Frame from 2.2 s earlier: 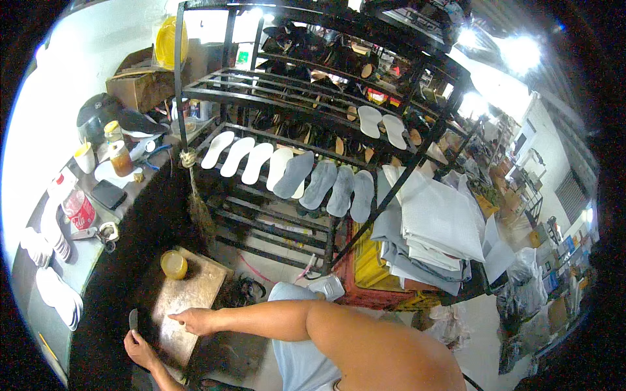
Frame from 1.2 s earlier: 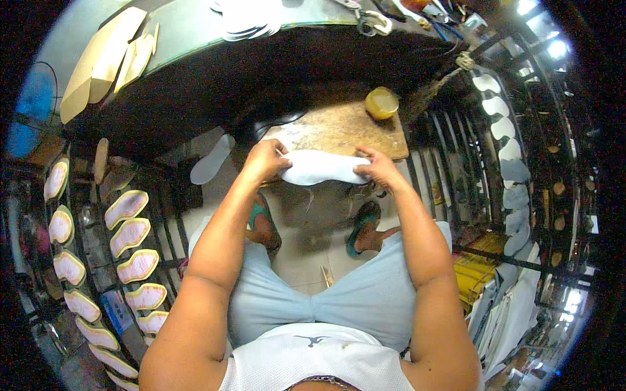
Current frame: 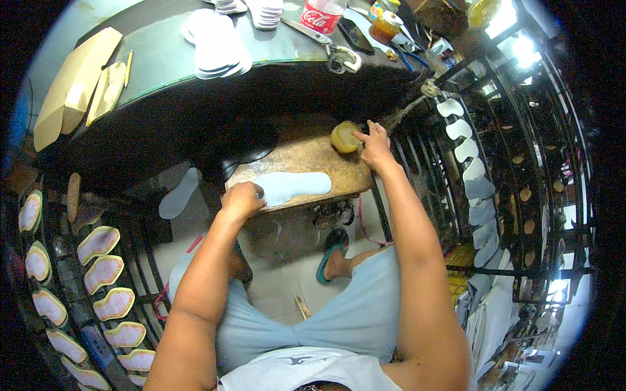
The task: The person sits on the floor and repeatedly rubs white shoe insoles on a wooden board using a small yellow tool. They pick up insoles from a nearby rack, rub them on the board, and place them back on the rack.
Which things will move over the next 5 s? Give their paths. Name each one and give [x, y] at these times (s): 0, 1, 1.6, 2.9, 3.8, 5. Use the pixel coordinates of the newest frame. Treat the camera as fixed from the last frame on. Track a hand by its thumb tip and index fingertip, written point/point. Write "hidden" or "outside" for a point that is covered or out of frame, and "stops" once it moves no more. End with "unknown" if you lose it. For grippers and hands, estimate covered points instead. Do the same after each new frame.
left hand: [264, 201]/[260, 194] [265, 206]/[256, 198] [269, 197]/[256, 189] [262, 179]/[247, 171] [267, 180]/[255, 171] [272, 181]/[260, 170]
right hand: [365, 150]/[354, 132] [332, 197]/[316, 175] [336, 186]/[329, 164] [303, 195]/[287, 173] [375, 130]/[369, 120] [322, 208]/[318, 185]

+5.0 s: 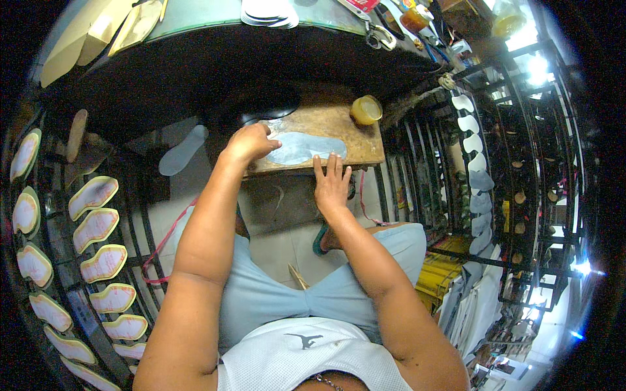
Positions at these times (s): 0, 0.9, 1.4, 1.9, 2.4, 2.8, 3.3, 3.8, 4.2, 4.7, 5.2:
pale blue-grey insole with black backing: [305, 149] [303, 148] [304, 150] [304, 149] [303, 149] [299, 145] [297, 148] [323, 147] [365, 158] [471, 160] [463, 158]
left hand: [278, 144]/[266, 132] [279, 144]/[267, 133] [278, 147]/[266, 135] [271, 143]/[264, 136] [257, 145]/[261, 143] [258, 143]/[255, 147] [256, 142]/[253, 146] [295, 141]/[296, 118] [351, 165]/[361, 125] [324, 149]/[334, 125] [321, 152]/[329, 133]
right hand: [323, 179]/[321, 156] [327, 167]/[323, 145] [331, 162]/[324, 139] [323, 166]/[317, 144] [310, 166]/[303, 139] [288, 161]/[289, 138] [367, 179]/[362, 155] [361, 160]/[369, 129] [357, 169]/[377, 131] [490, 158]/[498, 161] [492, 157]/[498, 165]

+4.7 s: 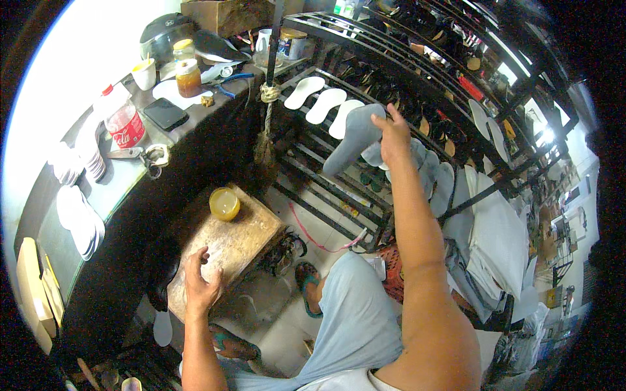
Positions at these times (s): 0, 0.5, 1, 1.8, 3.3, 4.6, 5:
pale blue-grey insole with black backing: [164, 271] [164, 271] [160, 268] [191, 300] [212, 279] [208, 283] [202, 290]
left hand: [218, 272]/[206, 250] [220, 274]/[212, 255] [184, 271]/[170, 265] [164, 282]/[160, 279] [204, 294]/[197, 286] [204, 301]/[197, 297] [188, 299]/[184, 296]
right hand: [372, 114]/[387, 103] [384, 99]/[398, 97] [253, 265]/[236, 237] [222, 308]/[201, 287] [253, 198]/[236, 196] [259, 245]/[241, 231] [233, 264]/[211, 254]

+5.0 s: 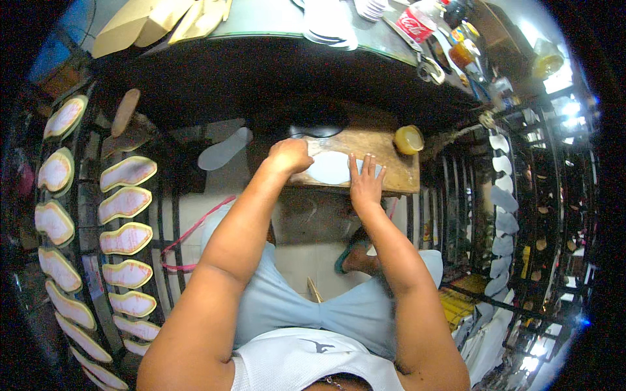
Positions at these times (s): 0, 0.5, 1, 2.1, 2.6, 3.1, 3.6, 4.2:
left hand: [308, 161]/[301, 155] [307, 158]/[299, 152] [309, 159]/[301, 151] [309, 147]/[305, 146] [311, 133]/[305, 136] [313, 141]/[307, 141] [315, 145]/[309, 144] [319, 149]/[309, 145]
right hand: [357, 177]/[354, 154] [329, 180]/[311, 157] [342, 185]/[329, 159] [416, 176]/[412, 158] [378, 200]/[381, 177] [362, 205]/[360, 179] [356, 198]/[350, 173] [354, 198]/[346, 173]

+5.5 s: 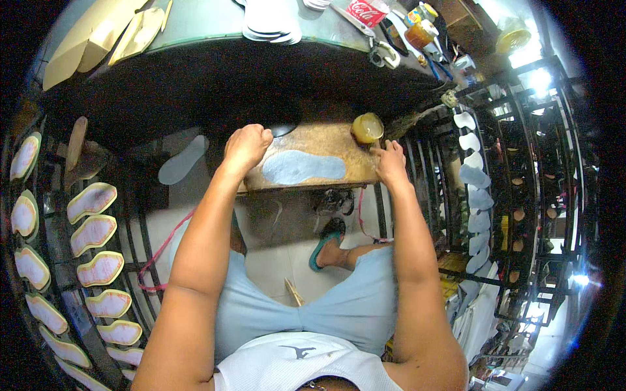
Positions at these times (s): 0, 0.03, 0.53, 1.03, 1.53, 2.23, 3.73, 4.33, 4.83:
left hand: [266, 134]/[258, 143] [266, 135]/[258, 143] [271, 146]/[262, 142] [275, 149]/[265, 145] [265, 145]/[263, 144] [274, 138]/[262, 144] [269, 129]/[258, 140] [276, 142]/[265, 141] [274, 141]/[263, 141]
right hand: [382, 165]/[374, 150] [379, 169]/[369, 153] [336, 196]/[335, 173] [311, 198]/[306, 175] [317, 190]/[313, 166] [299, 192]/[289, 167] [338, 183]/[341, 164] [315, 173]/[312, 149] [291, 186]/[274, 165]

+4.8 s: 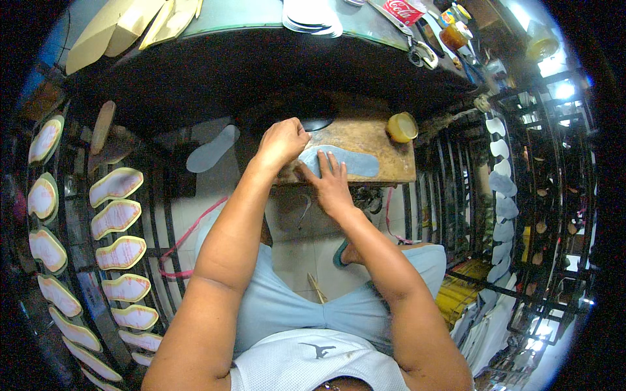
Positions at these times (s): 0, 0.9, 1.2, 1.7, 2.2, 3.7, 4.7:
pale blue-grey insole with black backing: [338, 162] [339, 162] [330, 162] [335, 162] [363, 163] [488, 162] [504, 164]
left hand: [309, 135]/[298, 134] [298, 154]/[300, 153] [286, 152]/[284, 149] [297, 149]/[293, 148] [323, 164]/[327, 146] [380, 184]/[391, 163] [309, 123]/[305, 121]
right hand: [323, 180]/[307, 159] [328, 197]/[308, 176] [378, 211]/[372, 184] [379, 195]/[376, 175] [397, 180]/[407, 153] [515, 159]/[521, 164] [353, 173]/[356, 144]

